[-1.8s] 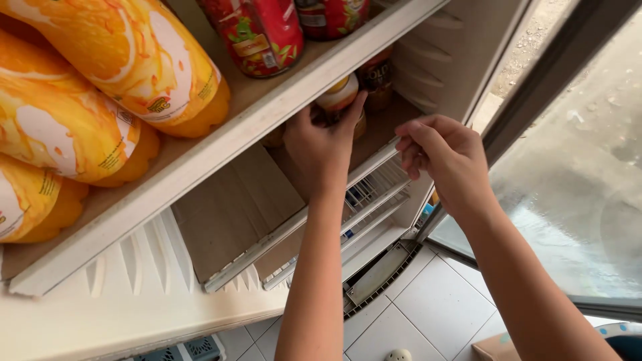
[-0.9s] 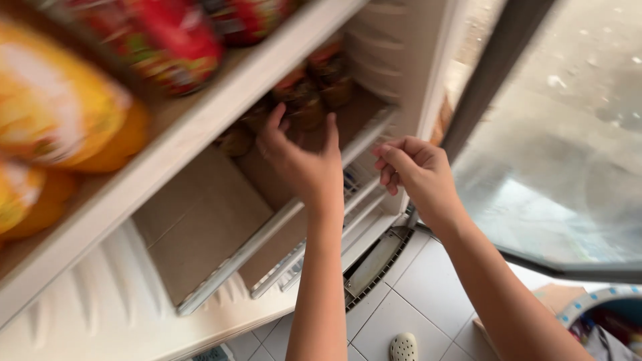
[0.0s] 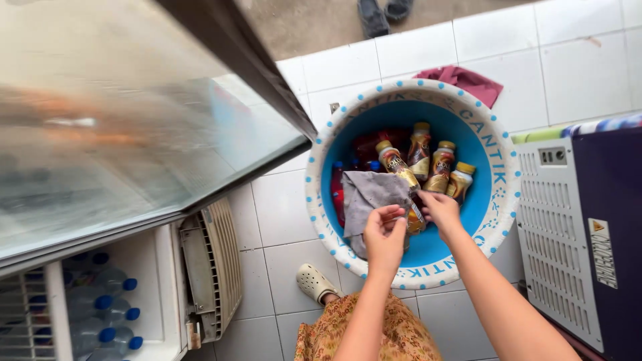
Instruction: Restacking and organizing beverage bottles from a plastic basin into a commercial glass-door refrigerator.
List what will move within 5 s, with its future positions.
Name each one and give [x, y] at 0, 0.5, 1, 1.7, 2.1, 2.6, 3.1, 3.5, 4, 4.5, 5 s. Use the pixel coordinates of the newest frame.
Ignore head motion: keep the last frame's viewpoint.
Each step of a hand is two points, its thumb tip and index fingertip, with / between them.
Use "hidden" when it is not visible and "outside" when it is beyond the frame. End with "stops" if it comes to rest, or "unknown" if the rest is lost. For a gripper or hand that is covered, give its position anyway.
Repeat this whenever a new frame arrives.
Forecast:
yellow-capped coffee bottle: [396, 166] [427, 162] outside outside outside hidden hidden hidden hidden outside outside
yellow-capped coffee bottle: hidden [421, 205] hidden hidden hidden hidden [416, 199] [423, 213] [363, 250] outside outside
grey cloth: [373, 199] [373, 199] [373, 199] [373, 199] [373, 199] [373, 199] [373, 199] [373, 199] [373, 199] [326, 248] [323, 232]
left hand: [403, 219]/[397, 209] [389, 214]/[381, 204] outside outside outside [149, 323]/[114, 304] [386, 221]/[380, 212] [397, 227]/[391, 218] [355, 292]/[354, 260] outside outside
right hand: [420, 192]/[420, 194] [444, 182]/[443, 180] outside/[60, 327] outside outside [289, 254]/[282, 248] [415, 218]/[431, 199] [422, 231]/[426, 229] [371, 306]/[394, 261] [146, 318]/[177, 324] outside

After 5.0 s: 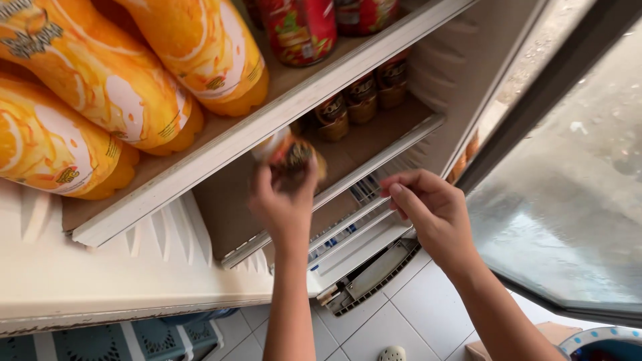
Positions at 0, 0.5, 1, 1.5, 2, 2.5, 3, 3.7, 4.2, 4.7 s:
yellow-capped coffee bottle: [291, 157] [303, 132] [289, 127] stops
yellow-capped coffee bottle: outside outside outside outside outside outside [528, 281] [403, 72] [401, 74] [395, 71]
left hand: [312, 158]/[286, 149] [319, 137]/[290, 127] [515, 256]/[494, 232] outside outside outside [564, 314]/[531, 270] [416, 98]/[386, 76] [409, 105]/[380, 91] [412, 109]/[376, 88]
right hand: [396, 187]/[385, 183] [365, 171]/[356, 169] [534, 242]/[523, 233] outside outside outside [514, 324]/[546, 294] [422, 160]/[420, 152] [415, 139]/[422, 98] [420, 147]/[434, 101]

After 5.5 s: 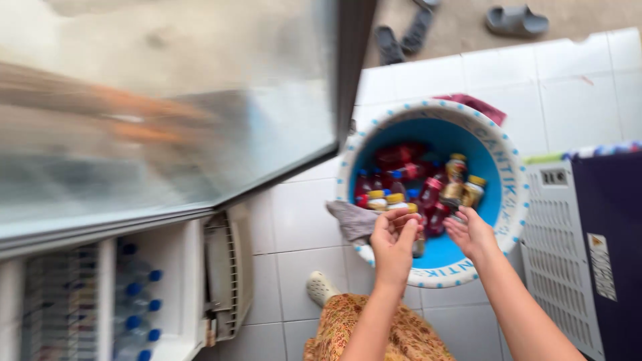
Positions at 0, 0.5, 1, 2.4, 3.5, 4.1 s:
yellow-capped coffee bottle: [454, 180] [453, 176] [355, 216] outside hidden hidden
yellow-capped coffee bottle: [471, 194] [471, 194] [471, 194] hidden [462, 204] [423, 199]
left hand: [413, 220]/[408, 211] [406, 218]/[402, 212] [369, 235]/[339, 208] outside [427, 233]/[424, 225] [426, 231]/[402, 219]
right hand: [460, 207]/[457, 208] [463, 187]/[448, 192] [402, 234]/[386, 216] outside [455, 217]/[470, 217] [414, 226]/[440, 216]

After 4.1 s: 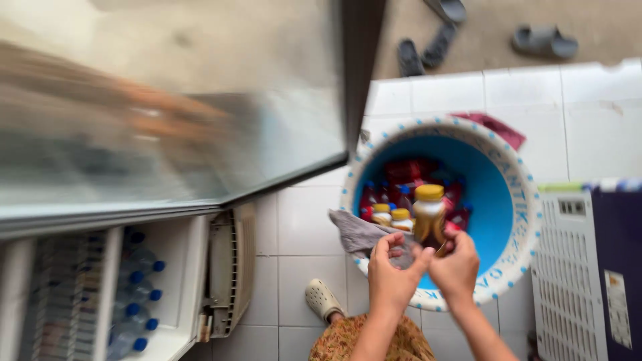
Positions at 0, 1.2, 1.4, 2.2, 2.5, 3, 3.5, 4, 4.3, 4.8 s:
yellow-capped coffee bottle: [429, 219] outside outside hidden hidden hidden hidden outside stops
yellow-capped coffee bottle: [401, 220] [401, 220] [401, 220] [401, 220] [401, 220] [422, 181] outside outside outside outside
left hand: [427, 252]/[404, 237] outside outside [311, 252]/[309, 239] [373, 247]/[371, 239] [377, 238]/[376, 230] [121, 344]/[19, 324] outside outside outside
right hand: [417, 245]/[445, 237] outside outside [392, 243]/[395, 238] [406, 218]/[416, 213] [418, 188]/[425, 173] outside/[16, 309] outside outside outside

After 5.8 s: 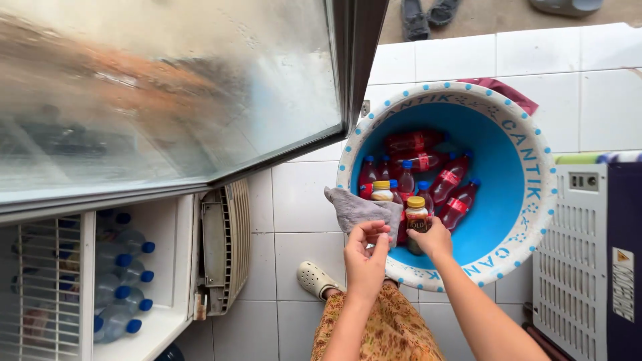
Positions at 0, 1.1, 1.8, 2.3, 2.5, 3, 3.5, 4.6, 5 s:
yellow-capped coffee bottle: [417, 223] outside hidden hidden hidden hidden hidden hidden hidden
yellow-capped coffee bottle: [382, 193] hidden hidden hidden hidden hidden hidden [403, 200] [413, 171]
left hand: [388, 235]/[384, 224] outside outside outside outside outside outside [389, 235]/[390, 225] [389, 234]/[366, 199]
right hand: [408, 232]/[427, 219] outside outside outside outside outside outside [395, 203]/[411, 188] [430, 166]/[451, 131]

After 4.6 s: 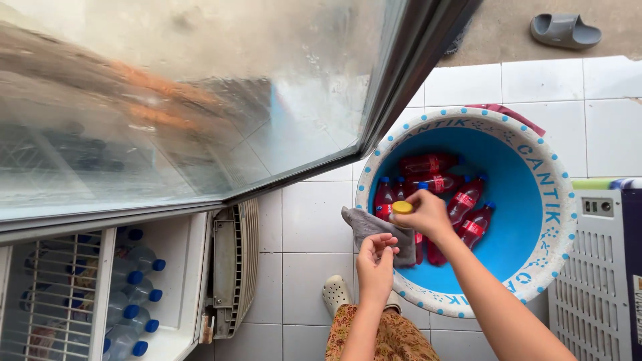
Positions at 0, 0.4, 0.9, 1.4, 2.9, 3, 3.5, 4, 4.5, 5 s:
yellow-capped coffee bottle: [403, 215] [417, 175] outside outside hidden hidden hidden hidden hidden hidden
blue-capped red drink bottle: [436, 246] [436, 246] [436, 246] [436, 246] [436, 246] [436, 246] [436, 246] [436, 246] [452, 229] [460, 234]
left hand: [390, 248]/[391, 238] [391, 239]/[368, 205] outside outside outside outside [195, 354]/[184, 335] [425, 262]/[421, 252] [428, 245]/[399, 238] [441, 245]/[417, 225]
right hand: [395, 217]/[411, 203] [429, 175]/[449, 142] outside outside outside outside [279, 291]/[277, 289] [445, 242]/[457, 232] [432, 242]/[451, 229] [440, 244]/[441, 216]

